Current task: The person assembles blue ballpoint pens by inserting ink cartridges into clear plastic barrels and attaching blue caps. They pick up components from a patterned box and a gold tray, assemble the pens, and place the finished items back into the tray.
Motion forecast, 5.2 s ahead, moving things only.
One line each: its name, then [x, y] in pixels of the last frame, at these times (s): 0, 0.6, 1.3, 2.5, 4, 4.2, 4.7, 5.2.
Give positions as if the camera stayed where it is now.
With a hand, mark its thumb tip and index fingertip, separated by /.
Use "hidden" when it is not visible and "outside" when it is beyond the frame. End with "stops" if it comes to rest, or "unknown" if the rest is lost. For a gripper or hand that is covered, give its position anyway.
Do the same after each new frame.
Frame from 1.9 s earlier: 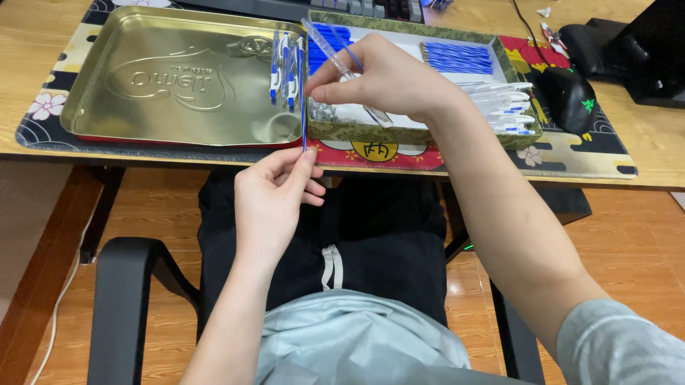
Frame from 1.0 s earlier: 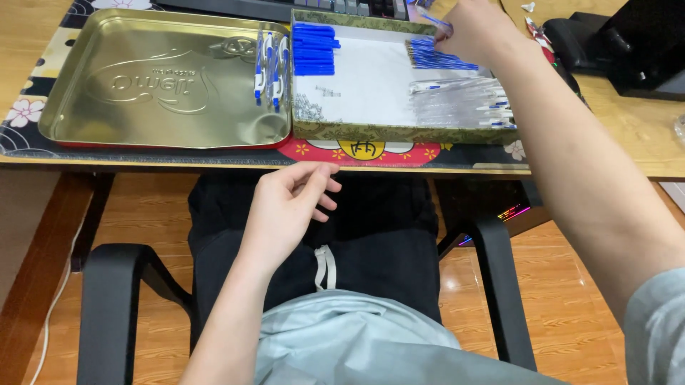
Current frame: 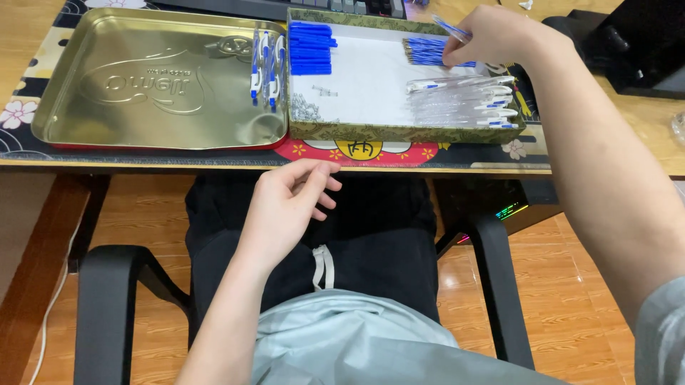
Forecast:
clear pen barrel with white clip: [454, 31] [477, 26] [441, 71] [446, 75] stops
ballpoint pen with clear barrel and white clip: [255, 66] [255, 66] [255, 66] [255, 66] [220, 63] [218, 63] [206, 12] [238, 34]
thin blue ink cartridge: hidden hidden hidden [510, 17] [547, 73] stops
left hand: [326, 167]/[341, 169] [329, 167]/[343, 171] [325, 170]/[340, 172] [218, 42]/[228, 41] [224, 76]/[215, 56] [217, 76]/[211, 68] [200, 29]/[199, 31] [221, 37]/[221, 35]
right hand: [445, 59]/[454, 65] [481, 23]/[467, 41] [431, 73]/[429, 67] [492, 20]/[481, 39] [535, 83]/[549, 60] stops

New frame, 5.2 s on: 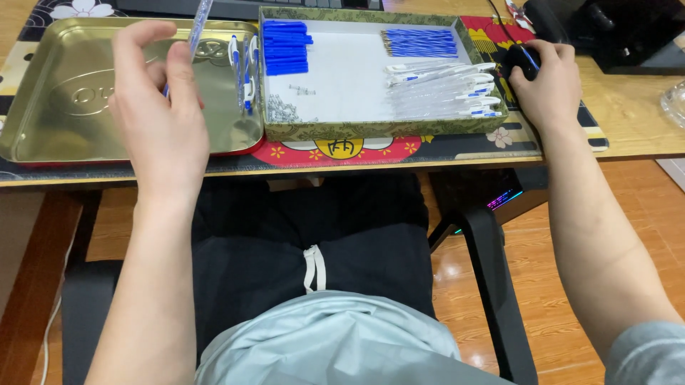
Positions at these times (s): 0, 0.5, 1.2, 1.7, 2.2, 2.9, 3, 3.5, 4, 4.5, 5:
ballpoint pen with clear barrel and white clip: [194, 41] [159, 52] [205, 82] [198, 112] [196, 99] [183, 98] [174, 95] [181, 100] [204, 94] [208, 113] [221, 109]
thin blue ink cartridge: [530, 58] [529, 57] [528, 57] [529, 58] [526, 60] [522, 68] [521, 68] [519, 70] [527, 54] [534, 62] [527, 53]
blue pen push cap: hidden hidden [110, 75] [146, 41] [190, 45] [178, 45] [166, 42] [163, 40] [198, 44] [204, 64] [220, 62]
black computer mouse: [523, 64] [523, 64] [523, 64] [522, 65] [520, 67] [513, 71] [513, 72] [512, 71] [520, 62] [520, 66] [515, 59]
left hand: [177, 45]/[178, 43] [162, 68]/[161, 46] [202, 69]/[212, 65] [222, 82]/[200, 110] [218, 90]/[210, 122] [203, 89]/[200, 126] [193, 88]/[205, 123] [162, 92]/[214, 105] [212, 97]/[219, 99] [225, 107]/[215, 107] [237, 108]/[229, 106]
right hand: [517, 69]/[529, 44] [517, 68]/[529, 43] [516, 69]/[528, 43] [516, 69]/[529, 44] [512, 72]/[525, 46] [506, 78]/[515, 50] [506, 79]/[514, 51] [503, 81]/[509, 53] [515, 67]/[527, 41] [517, 68]/[522, 45] [512, 64]/[517, 42]

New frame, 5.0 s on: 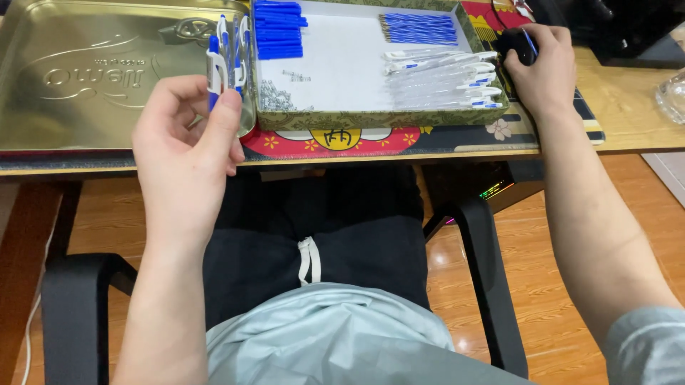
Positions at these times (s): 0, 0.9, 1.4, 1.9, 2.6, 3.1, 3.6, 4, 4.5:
ballpoint pen with clear barrel and white clip: [215, 96] [209, 78] [212, 82] [214, 98] [221, 103] [231, 109] [226, 135] [230, 141] [273, 137]
thin blue ink cartridge: [530, 43] [532, 53] [533, 50] [535, 53] [535, 52] [535, 54] [535, 53] [534, 54] [554, 53]
blue pen push cap: [213, 44] [210, 34] [213, 39] [214, 45] [225, 58] [232, 58] [224, 68] [226, 72] [251, 73]
black computer mouse: [518, 49] [519, 57] [521, 57] [522, 59] [524, 60] [525, 60] [524, 62] [522, 62] [525, 69]
left hand: [232, 95]/[223, 92] [207, 88]/[235, 101] [211, 89]/[239, 105] [229, 97]/[227, 98] [234, 99]/[217, 99] [217, 91]/[218, 95] [229, 104]/[229, 96] [224, 106]/[244, 104] [270, 112]/[265, 99]
right hand: [514, 54]/[520, 31] [515, 62]/[532, 31] [516, 61]/[534, 33] [518, 61]/[538, 34] [518, 61]/[537, 35] [519, 62]/[534, 37] [519, 62]/[536, 37] [519, 62]/[536, 37] [552, 45]/[555, 34]

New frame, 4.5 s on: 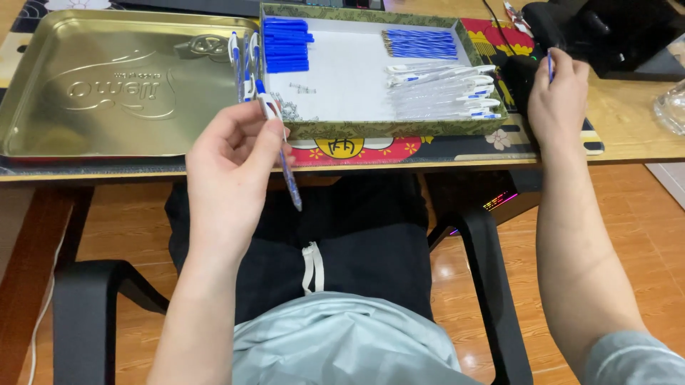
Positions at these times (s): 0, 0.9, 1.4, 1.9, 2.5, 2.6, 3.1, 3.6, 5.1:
ballpoint pen with clear barrel and white clip: [279, 147] [291, 151] [288, 150] [323, 143] [340, 153] [333, 148] [341, 157] [338, 151] [315, 102]
thin blue ink cartridge: [550, 67] [535, 77] [537, 77] [559, 87] [408, 151] [407, 151] [409, 115] [404, 98] [347, 34]
blue pen push cap: [260, 87] [279, 92] [264, 95] [292, 93] [308, 102] [300, 98] [322, 104] [357, 112] hidden
black computer mouse: [522, 82] [525, 81] [526, 81] [531, 85] [535, 90] stops
left hand: [277, 123]/[273, 111] [297, 132]/[282, 112] [291, 132]/[288, 115] [326, 128]/[326, 109] [341, 136]/[338, 116] [336, 133]/[332, 113] [348, 147]/[343, 127] [352, 160]/[349, 139] [310, 72]/[301, 39]
right hand: [548, 60]/[551, 49] [521, 85]/[526, 60] [524, 75]/[541, 53] [553, 51]/[499, 79] [379, 142]/[364, 139] [372, 145]/[357, 142] [393, 107]/[363, 116] [359, 106]/[347, 105] [323, 40]/[327, 70]

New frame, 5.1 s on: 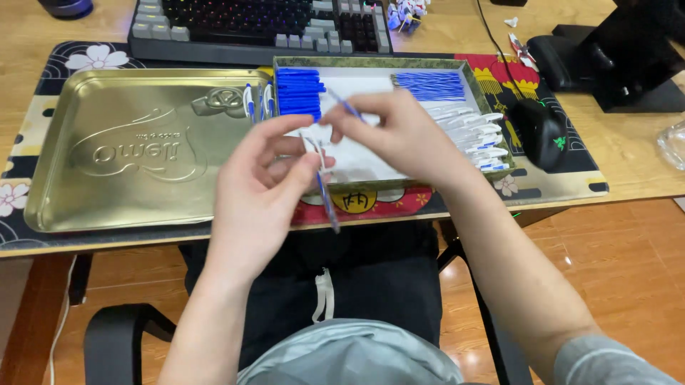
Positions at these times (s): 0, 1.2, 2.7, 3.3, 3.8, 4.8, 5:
ballpoint pen with clear barrel and white clip: [321, 184] [436, 56] [381, 76] [438, 74] [464, 103] [462, 136] [462, 136]
thin blue ink cartridge: [351, 109] [449, 39] [392, 67] hidden hidden [533, 115] [526, 121]
thin blue ink cartridge: hidden [369, 107] [338, 94] [428, 83] hidden hidden hidden
black computer mouse: [538, 135] [538, 135] [538, 135] [538, 135] [538, 135] [525, 121] [519, 123]
left hand: [316, 156]/[306, 122] [343, 155]/[351, 150] [315, 146]/[327, 145] [333, 153]/[358, 157] [341, 151]/[363, 159] [318, 169]/[345, 176] [320, 170]/[345, 178]
right hand: [328, 117]/[331, 141] [403, 43]/[391, 48] [350, 72]/[335, 74] [435, 82]/[443, 84] [460, 106]/[459, 98] [519, 118]/[528, 95] [508, 127]/[511, 102]

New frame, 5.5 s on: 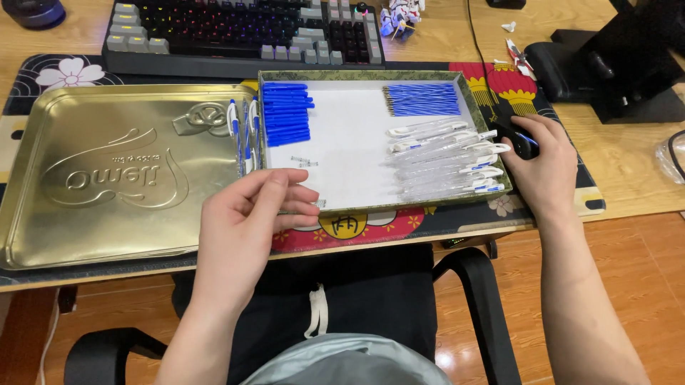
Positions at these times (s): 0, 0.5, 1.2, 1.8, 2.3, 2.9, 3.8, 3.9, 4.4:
ballpoint pen with clear barrel and white clip: [460, 152] [460, 152] [460, 152] [460, 152] [450, 135] [400, 130] [382, 223] [398, 218] [375, 181]
thin blue ink cartridge: [526, 137] [531, 128] [545, 123] [542, 125] [534, 131] [534, 130] [553, 133] [580, 130] [495, 191]
black computer mouse: [518, 141] [521, 131] [532, 129] [532, 128] [525, 130] [522, 139] [517, 148] [525, 149] [525, 149]
left hand: [281, 174]/[309, 179] [290, 173]/[314, 178] [304, 164]/[325, 166] [429, 164]/[417, 153] [433, 133]/[436, 135] [363, 213]/[358, 204] [392, 260]/[413, 247] [378, 241]/[411, 249] [370, 193]/[380, 186]
right hand: [507, 141]/[514, 120] [513, 134]/[518, 115] [527, 129]/[536, 114] [523, 130]/[530, 112] [512, 133]/[520, 115] [515, 134]/[519, 118] [549, 124]/[541, 111] [575, 121]/[563, 105] [471, 167]/[449, 159]

